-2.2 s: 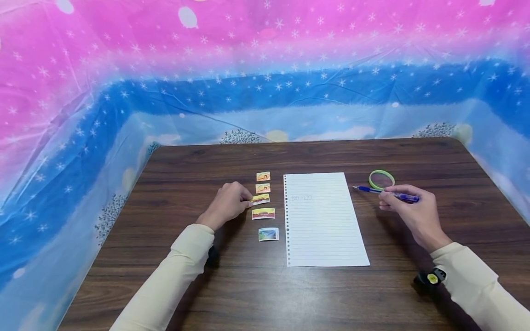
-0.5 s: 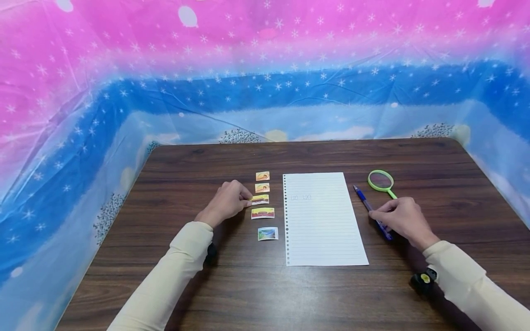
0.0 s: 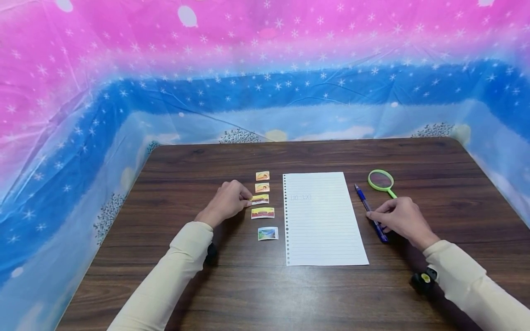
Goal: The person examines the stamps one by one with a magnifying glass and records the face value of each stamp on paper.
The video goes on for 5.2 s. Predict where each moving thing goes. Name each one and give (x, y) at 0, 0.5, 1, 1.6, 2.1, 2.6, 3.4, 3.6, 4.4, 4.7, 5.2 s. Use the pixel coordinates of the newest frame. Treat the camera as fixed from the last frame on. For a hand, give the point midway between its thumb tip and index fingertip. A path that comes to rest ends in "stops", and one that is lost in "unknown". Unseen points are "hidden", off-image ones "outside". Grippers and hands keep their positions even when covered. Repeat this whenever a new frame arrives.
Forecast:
green magnifying glass: (385, 186) (385, 186) (385, 186) (385, 186) (384, 186) (377, 183) (336, 183) (323, 187) (281, 199) (275, 199) (271, 200)
right hand: (360, 213) (368, 207) (381, 201) (387, 202) (387, 202) (382, 198) (345, 196) (334, 200) (293, 209) (288, 210) (284, 209)

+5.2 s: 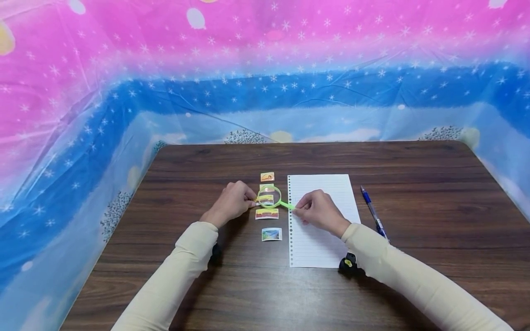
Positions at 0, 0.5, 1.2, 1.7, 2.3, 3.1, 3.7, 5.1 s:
green magnifying glass: (276, 200) (282, 199) (324, 185) (361, 182) (387, 184) (391, 186) (392, 188) (390, 183)
left hand: (253, 199) (252, 199) (252, 199) (252, 199) (253, 199) (252, 199) (251, 196) (296, 218)
right hand: (289, 210) (293, 209) (333, 198) (364, 196) (387, 198) (390, 203) (392, 200) (364, 211)

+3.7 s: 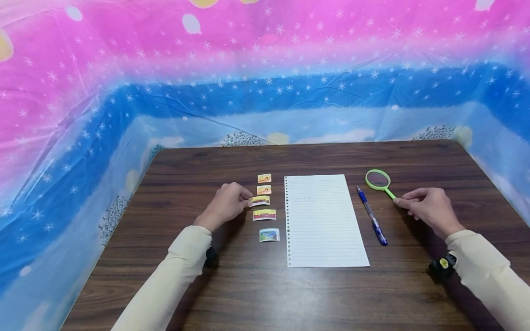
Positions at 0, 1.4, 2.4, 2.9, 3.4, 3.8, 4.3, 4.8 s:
blue ballpoint pen: (372, 216) (370, 216) (373, 214) (375, 199) (372, 193) (371, 191) (375, 188) (375, 183)
left hand: (249, 197) (293, 218) (303, 233) stops
right hand: (388, 199) (360, 210) (362, 215) (365, 201) (364, 193) (363, 189) (363, 184) (360, 181)

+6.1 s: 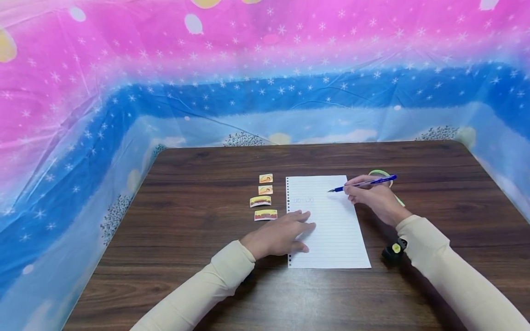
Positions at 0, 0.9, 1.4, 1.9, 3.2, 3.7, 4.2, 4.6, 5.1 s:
blue ballpoint pen: (363, 184) (352, 188) (351, 189) (353, 190) stops
right hand: (335, 187) (326, 192) (326, 192) (327, 192) stops

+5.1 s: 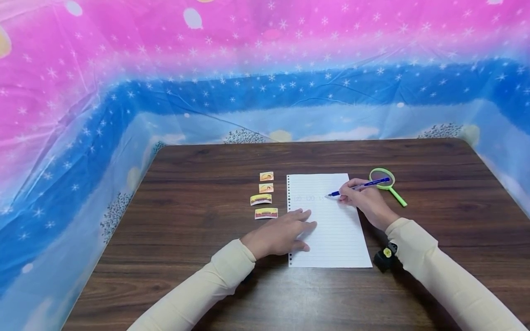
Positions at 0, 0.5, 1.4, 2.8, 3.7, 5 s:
blue ballpoint pen: (359, 188) (357, 188) (359, 186) (361, 184) (371, 187) (382, 188)
right hand: (331, 189) (333, 190) (333, 188) (336, 184) (353, 185) (371, 187)

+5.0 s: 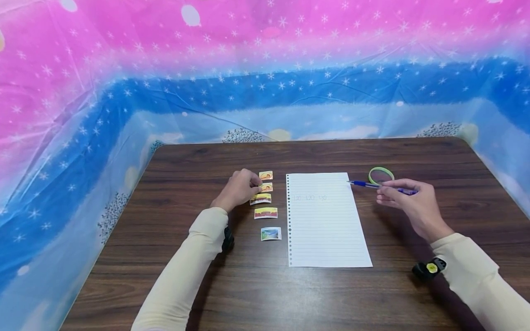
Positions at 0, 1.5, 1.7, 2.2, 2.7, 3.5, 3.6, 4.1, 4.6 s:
blue ballpoint pen: (382, 188) (376, 206) (375, 208) stops
right hand: (370, 186) (367, 209) (365, 211) (363, 212) (380, 199) (389, 200) (389, 200) (388, 200) (379, 193)

